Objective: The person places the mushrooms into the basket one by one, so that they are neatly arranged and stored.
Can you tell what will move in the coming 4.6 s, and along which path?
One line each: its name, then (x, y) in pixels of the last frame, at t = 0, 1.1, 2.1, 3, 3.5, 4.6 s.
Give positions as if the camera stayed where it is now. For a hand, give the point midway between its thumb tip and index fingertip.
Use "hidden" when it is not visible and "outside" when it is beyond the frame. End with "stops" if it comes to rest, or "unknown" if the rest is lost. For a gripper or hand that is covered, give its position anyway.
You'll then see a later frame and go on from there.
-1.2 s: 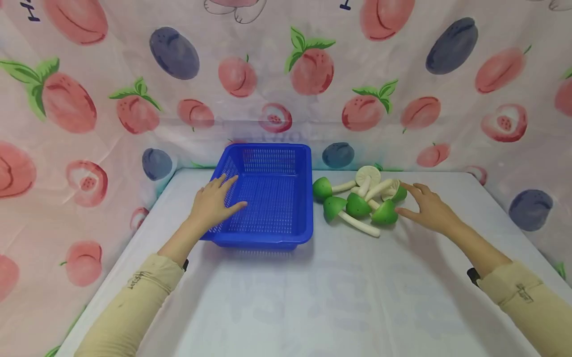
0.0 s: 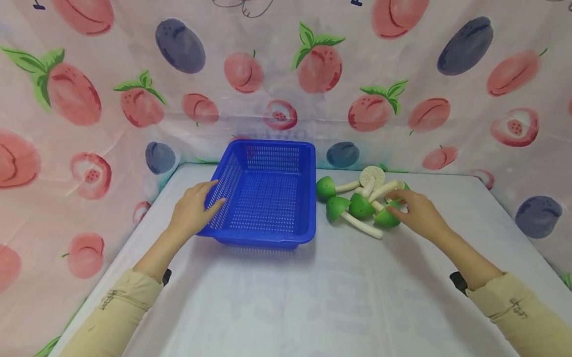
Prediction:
green-capped mushroom with white stem: (349, 217) (349, 217) (347, 216) (347, 210) (350, 197) (330, 161)
left hand: (223, 190) (226, 194) (229, 197) stops
right hand: (388, 204) (359, 218) (358, 223) (358, 217) (357, 204) (337, 170)

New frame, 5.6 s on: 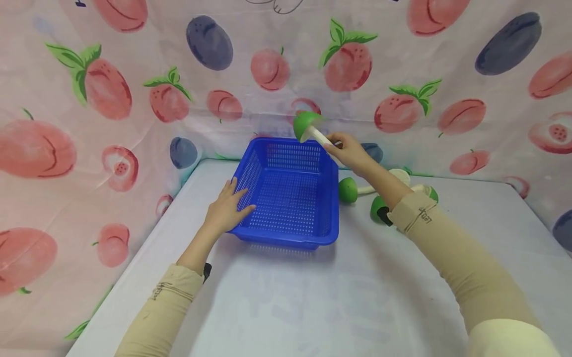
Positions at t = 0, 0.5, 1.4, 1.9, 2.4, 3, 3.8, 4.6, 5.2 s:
green-capped mushroom with white stem: (315, 133) (285, 131) (273, 132) (273, 155) (275, 166) stops
right hand: (324, 143) (294, 139) (279, 140) (281, 159) (285, 169) (286, 172) (278, 149) (245, 122) (278, 128)

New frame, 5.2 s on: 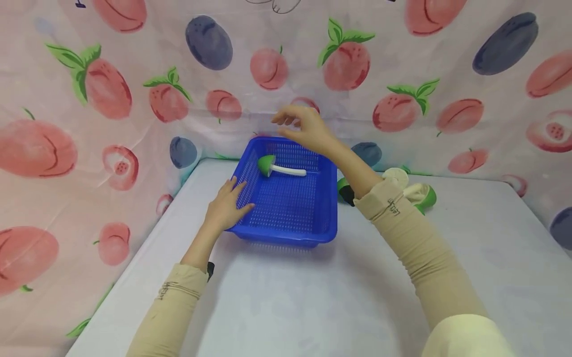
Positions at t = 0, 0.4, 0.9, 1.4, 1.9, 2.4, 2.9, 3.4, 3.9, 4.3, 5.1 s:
green-capped mushroom with white stem: (342, 186) (342, 186) (342, 186) (342, 186) (342, 186) (342, 186) (347, 191) (344, 190) (344, 190) (344, 189) (353, 180)
right hand: (277, 127) (314, 136) (340, 148) (351, 162) (351, 174) (345, 182) (339, 185) (335, 189) (339, 191) (343, 189) (349, 181)

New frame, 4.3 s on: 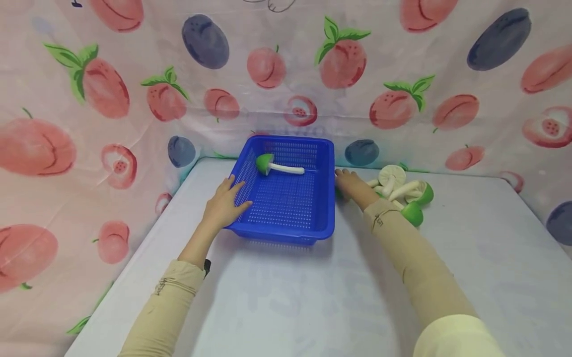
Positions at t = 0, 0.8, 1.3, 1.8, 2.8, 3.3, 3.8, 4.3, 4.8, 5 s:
green-capped mushroom with white stem: (341, 186) (349, 177) (355, 171) (360, 167) (360, 165) (363, 162) (356, 160) (331, 158) (312, 158) (307, 160)
right hand: (341, 187) (347, 179) (351, 173) (355, 171) (362, 168) (367, 166) (361, 164) (336, 161) (316, 160) (311, 162)

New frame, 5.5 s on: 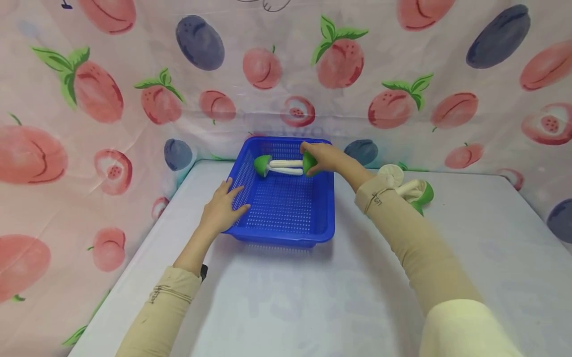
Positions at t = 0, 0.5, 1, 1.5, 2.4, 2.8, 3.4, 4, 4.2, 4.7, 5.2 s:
right hand: (305, 165) (303, 170) (305, 172) (304, 169) (301, 160) (303, 156) (319, 149) (342, 153) (354, 154) (382, 164) (389, 173)

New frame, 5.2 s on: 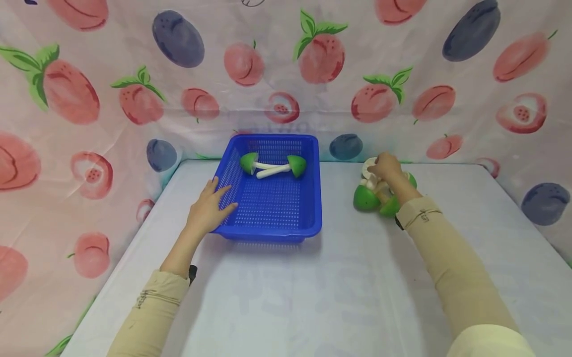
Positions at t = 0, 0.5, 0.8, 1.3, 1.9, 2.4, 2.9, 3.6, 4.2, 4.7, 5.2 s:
green-capped mushroom with white stem: (373, 172) (372, 172) (371, 171) (367, 168) (362, 158) (355, 152) (358, 148) (345, 142) (324, 137) (294, 130) (270, 128)
right hand: (373, 167) (374, 170) (376, 171) (373, 169) (368, 158) (362, 155) (361, 149) (346, 145) (327, 142) (299, 135) (276, 132)

